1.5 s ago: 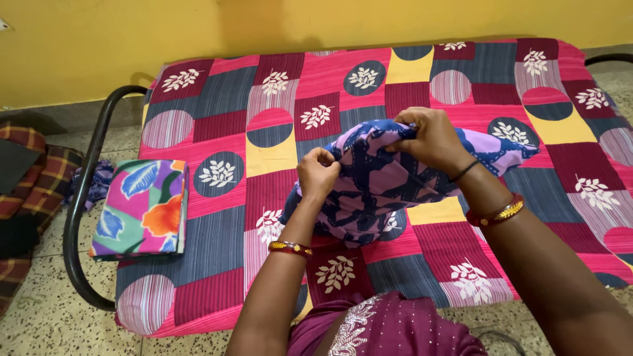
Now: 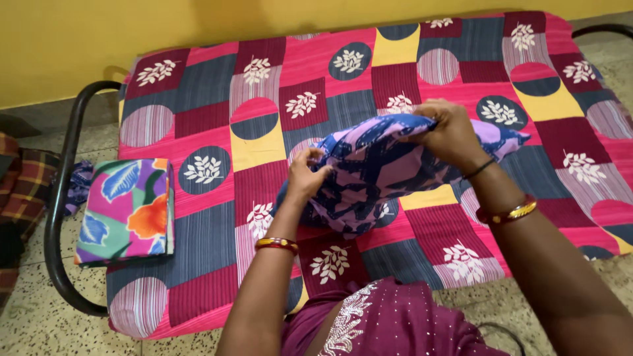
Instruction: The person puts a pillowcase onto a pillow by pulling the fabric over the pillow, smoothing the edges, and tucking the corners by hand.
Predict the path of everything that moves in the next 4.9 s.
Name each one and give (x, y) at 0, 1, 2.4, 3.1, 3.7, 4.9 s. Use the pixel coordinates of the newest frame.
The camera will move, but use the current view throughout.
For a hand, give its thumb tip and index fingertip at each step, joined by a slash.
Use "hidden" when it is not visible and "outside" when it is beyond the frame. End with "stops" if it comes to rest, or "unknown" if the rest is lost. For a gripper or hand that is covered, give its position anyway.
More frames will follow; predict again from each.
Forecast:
purple and blue patterned pillowcase: (391, 166) (338, 122) (328, 128) (335, 145) (349, 163) (346, 192)
dark blue pillow: (297, 206) (315, 222) (314, 206) (308, 224) (303, 237) hidden
left hand: (332, 167)/(321, 153) (312, 136)/(293, 117) (290, 181)/(287, 171) (289, 196)/(291, 184) (272, 212)/(277, 208) (279, 267)/(274, 266)
right hand: (397, 139)/(407, 124) (363, 172)/(362, 161) (345, 169)/(347, 168) (336, 213)/(343, 222) (384, 202)/(387, 201) (411, 269)/(416, 274)

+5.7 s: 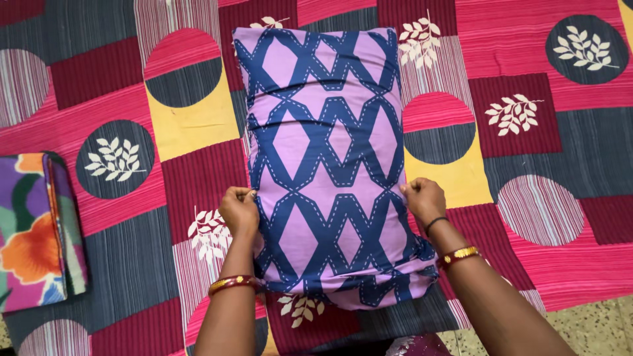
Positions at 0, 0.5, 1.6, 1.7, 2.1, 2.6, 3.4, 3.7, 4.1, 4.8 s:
purple and blue patterned pillowcase: (329, 163) (332, 161) (341, 159) (341, 157) (342, 150) (350, 140) (344, 157) (340, 137) (327, 110) (336, 117)
left hand: (253, 192)/(249, 194) (259, 196)/(255, 194) (326, 234)/(277, 198) (322, 232)/(288, 190) (295, 207)/(281, 187) (288, 200)/(286, 195) (290, 194)/(260, 187) (287, 168)/(270, 156) (276, 175)/(265, 165) (291, 214)/(279, 210)
right hand: (401, 186)/(410, 193) (409, 195)/(413, 196) (322, 196)/(324, 197) (326, 212)/(324, 210) (321, 218)/(326, 216) (321, 216)/(325, 197) (392, 183)/(397, 173) (402, 157)/(406, 140) (372, 156)/(379, 131) (328, 243)/(327, 232)

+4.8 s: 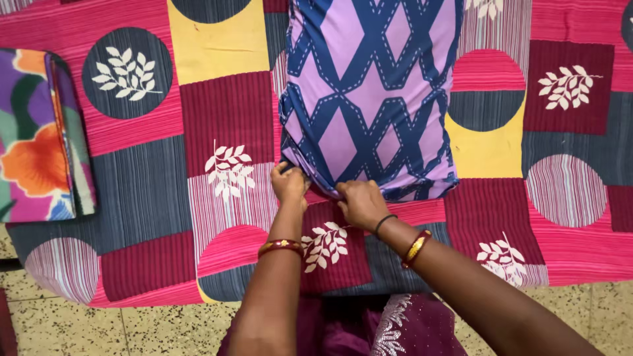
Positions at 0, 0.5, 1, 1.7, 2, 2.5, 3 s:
purple and blue patterned pillowcase: (371, 64) (382, 66) (378, 67) (371, 67) (368, 74) (365, 83) (354, 72)
left hand: (301, 168)/(287, 161) (307, 160)/(305, 153) (303, 177)/(296, 179) (304, 169)/(319, 158) (286, 181)/(295, 170) (300, 179)/(308, 169) (336, 196)/(332, 191)
right hand: (340, 205)/(339, 193) (346, 190)/(345, 171) (362, 168)/(359, 158) (392, 151)/(392, 146) (380, 182)/(378, 178) (414, 196)/(417, 183) (417, 193)/(417, 193)

